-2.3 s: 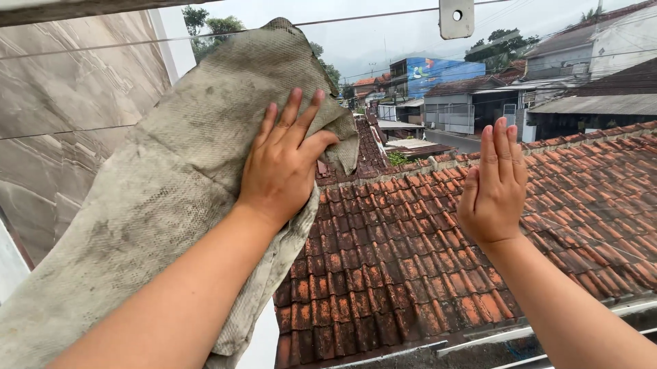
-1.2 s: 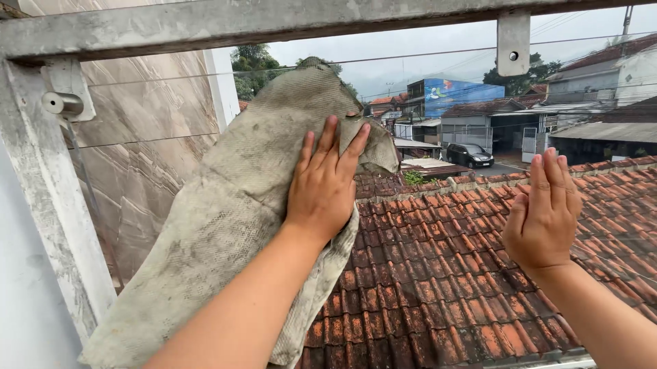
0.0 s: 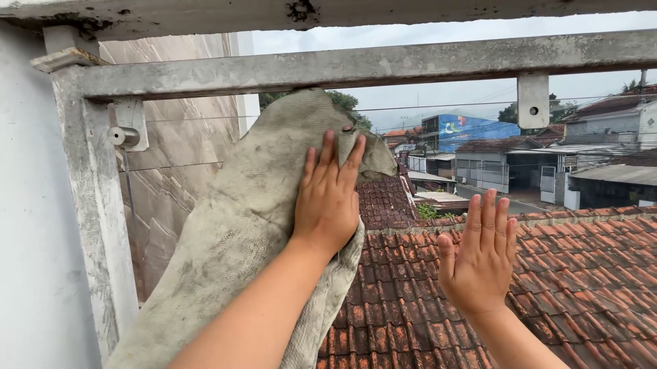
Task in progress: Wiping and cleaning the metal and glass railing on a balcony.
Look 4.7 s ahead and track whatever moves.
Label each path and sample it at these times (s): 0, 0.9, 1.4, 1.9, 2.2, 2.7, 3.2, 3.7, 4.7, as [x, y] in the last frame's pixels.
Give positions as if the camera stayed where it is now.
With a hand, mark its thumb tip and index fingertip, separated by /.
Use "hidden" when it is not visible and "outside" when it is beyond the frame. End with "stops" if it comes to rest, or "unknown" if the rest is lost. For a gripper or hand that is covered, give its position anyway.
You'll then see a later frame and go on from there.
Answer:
dirty grey-green cleaning cloth: [251, 225] [171, 276] [254, 270] [127, 300] [182, 245] [160, 325] [174, 244] [172, 297] [201, 227]
left hand: [352, 185]/[359, 136] [262, 237]/[265, 196] [343, 235]/[358, 200] [209, 266]/[204, 222] [273, 190]/[271, 143] [236, 318]/[239, 276] [259, 199]/[248, 154] [238, 294]/[236, 254] [272, 229]/[277, 193]
right hand: [445, 236]/[481, 197] [448, 237]/[480, 198] [446, 240]/[478, 202] [398, 234]/[418, 188] [381, 226]/[400, 180] [378, 230]/[396, 184] [373, 231]/[392, 184] [373, 236]/[394, 189] [373, 240]/[392, 198]

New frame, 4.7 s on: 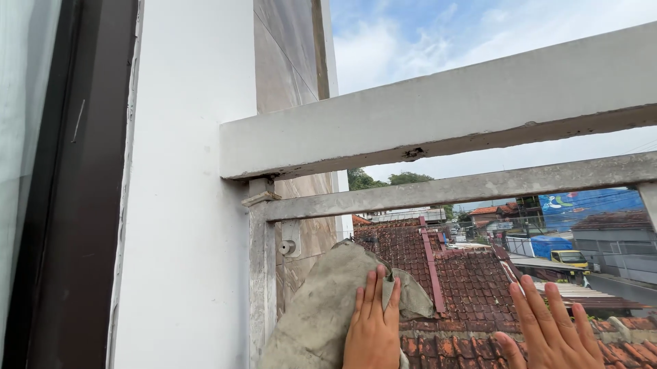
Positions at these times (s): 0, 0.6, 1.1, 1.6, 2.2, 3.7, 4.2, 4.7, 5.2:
dirty grey-green cleaning cloth: [328, 307] [301, 290] [390, 282] [492, 279] [315, 296] [481, 342] [499, 301] outside [514, 336]
left hand: [389, 313]/[393, 278] [355, 262]/[337, 229] [455, 267]/[447, 224] [612, 288]/[629, 250] [380, 287]/[381, 244] outside/[617, 366] [630, 294]/[654, 265] outside [648, 339]/outside
right hand: [502, 335]/[518, 290] [495, 332]/[512, 285] outside outside outside outside outside outside outside

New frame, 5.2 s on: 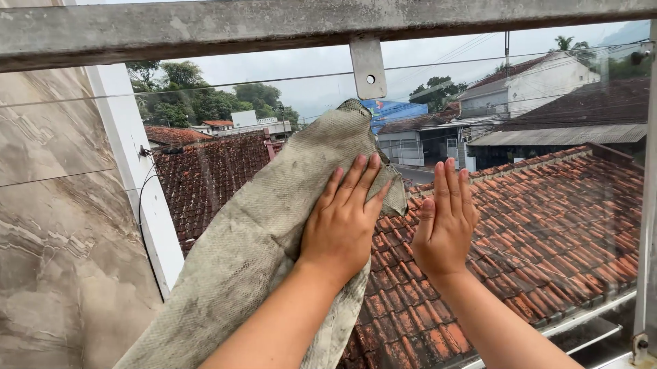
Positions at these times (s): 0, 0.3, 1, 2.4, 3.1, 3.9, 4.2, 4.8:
dirty grey-green cleaning cloth: [262, 236] [276, 278] outside outside outside [486, 232] [481, 219] [491, 232]
left hand: [367, 209]/[386, 179] [387, 278]/[397, 258] [187, 365]/[135, 290] [147, 356]/[129, 306] [269, 276]/[260, 229] [442, 161]/[457, 124] [417, 169]/[423, 134] [456, 164]/[454, 117]
right hand: [430, 198]/[441, 164] [435, 204]/[443, 166] outside/[227, 311] outside/[344, 238] [515, 305]/[461, 244] [503, 198]/[500, 159] [506, 207]/[505, 170] [505, 222]/[504, 217]

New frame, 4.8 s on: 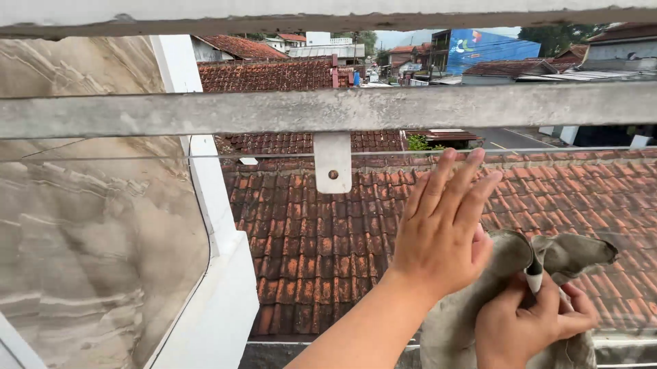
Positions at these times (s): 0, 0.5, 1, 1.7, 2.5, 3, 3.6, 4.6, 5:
dirty grey-green cleaning cloth: [503, 287] [301, 353] [223, 339] [219, 368] [195, 356] outside outside outside outside
left hand: [471, 227]/[484, 177] [92, 341]/[64, 306] outside/[32, 354] outside/[20, 366] outside outside outside outside outside
right hand: [524, 282]/[524, 277] [317, 352]/[299, 317] [186, 330]/[158, 314] [148, 366]/[110, 354] [127, 368]/[92, 361] outside outside outside outside

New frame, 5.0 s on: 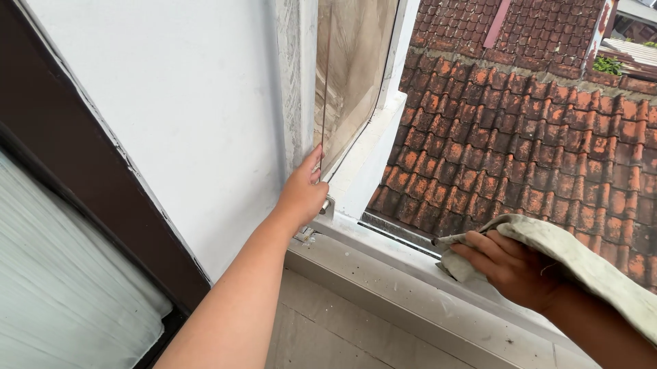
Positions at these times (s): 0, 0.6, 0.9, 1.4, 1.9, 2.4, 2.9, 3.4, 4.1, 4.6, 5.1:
dirty grey-green cleaning cloth: [549, 251] [481, 232] [462, 228] [497, 238] [439, 209] [489, 229] [427, 205] [428, 200] [420, 213] [417, 242] [525, 277]
left hand: [321, 187]/[318, 144] [318, 198]/[323, 149] [320, 201]/[325, 149] [323, 197]/[327, 152] [330, 163]/[325, 152] [321, 162]/[326, 156] [311, 157]/[329, 157] [307, 158]/[324, 159] [306, 155]/[320, 156] [305, 156]/[320, 152] [299, 156]/[311, 153]
right hand: [481, 257]/[457, 242] [425, 243]/[402, 229] [400, 236]/[382, 223] [439, 244]/[416, 230] [364, 204]/[345, 193] [436, 245]/[411, 231] [359, 205]/[346, 192] [343, 200]/[331, 188] [344, 199]/[329, 180] [362, 231]/[346, 212] [471, 281]/[440, 261]

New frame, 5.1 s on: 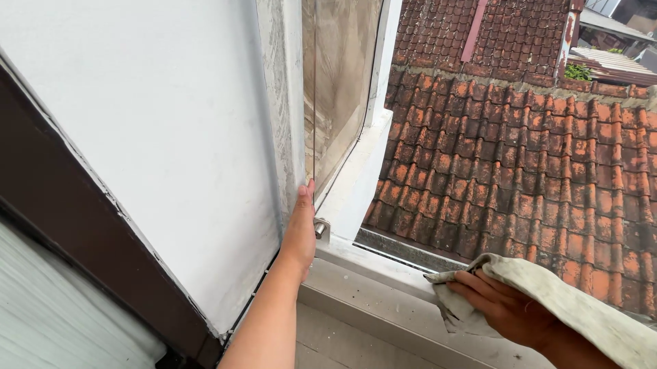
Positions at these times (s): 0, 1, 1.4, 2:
dirty grey-green cleaning cloth: [539, 292] [572, 295] [478, 273] [532, 289]
right hand: [485, 299]/[451, 281] [523, 296]/[498, 279] [408, 258]/[388, 243] [515, 284]/[487, 266]

